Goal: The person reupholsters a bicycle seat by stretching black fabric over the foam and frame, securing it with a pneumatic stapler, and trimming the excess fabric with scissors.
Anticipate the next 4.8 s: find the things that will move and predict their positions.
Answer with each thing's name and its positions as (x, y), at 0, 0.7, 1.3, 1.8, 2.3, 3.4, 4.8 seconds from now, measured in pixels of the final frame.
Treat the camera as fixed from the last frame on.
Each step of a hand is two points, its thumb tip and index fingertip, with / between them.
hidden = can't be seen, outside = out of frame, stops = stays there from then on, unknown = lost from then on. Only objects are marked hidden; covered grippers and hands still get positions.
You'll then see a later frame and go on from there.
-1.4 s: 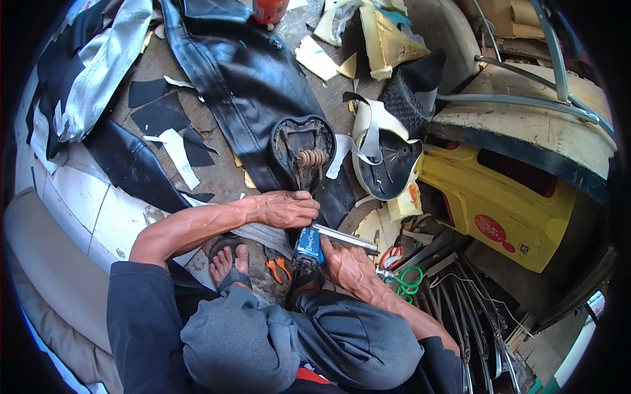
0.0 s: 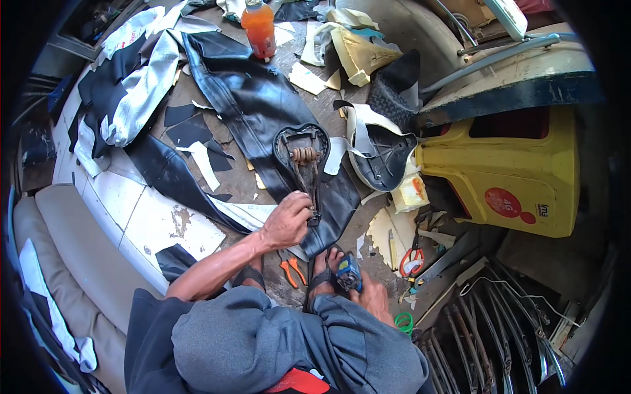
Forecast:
blue pneumatic stapler: (348, 273) (366, 293) (361, 296) (361, 296) (361, 296) (417, 292) (433, 311)
black bicycle seat with springs: (304, 163) (307, 163) (311, 161) (307, 160) (297, 163) (314, 175) (314, 175)
left hand: (310, 225)/(312, 215) (322, 221)/(316, 213) (321, 231)/(324, 225) (313, 233)/(317, 228) (306, 236)/(314, 227) (395, 285)/(415, 263) (401, 305)/(402, 290)
right hand: (352, 292)/(359, 270) (323, 257)/(333, 246) (351, 237)/(352, 228) (328, 219)/(328, 215) (372, 281)/(384, 275) (400, 295)/(394, 295) (337, 391)/(337, 391)

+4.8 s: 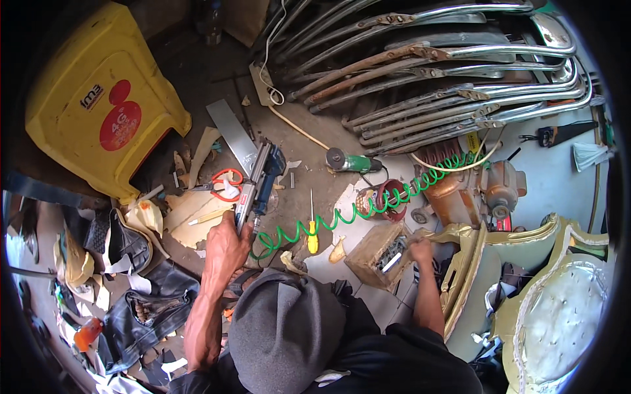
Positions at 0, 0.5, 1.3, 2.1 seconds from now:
blue pneumatic stapler: (259, 182) (292, 229) (284, 214) (259, 202)
left hand: (252, 225)/(236, 223) (278, 257)/(264, 249) (274, 252)/(261, 239) (255, 239)/(244, 233)
right hand: (412, 241)/(414, 238) (402, 241)/(407, 240) (341, 162)/(343, 167) (291, 173)/(308, 180)

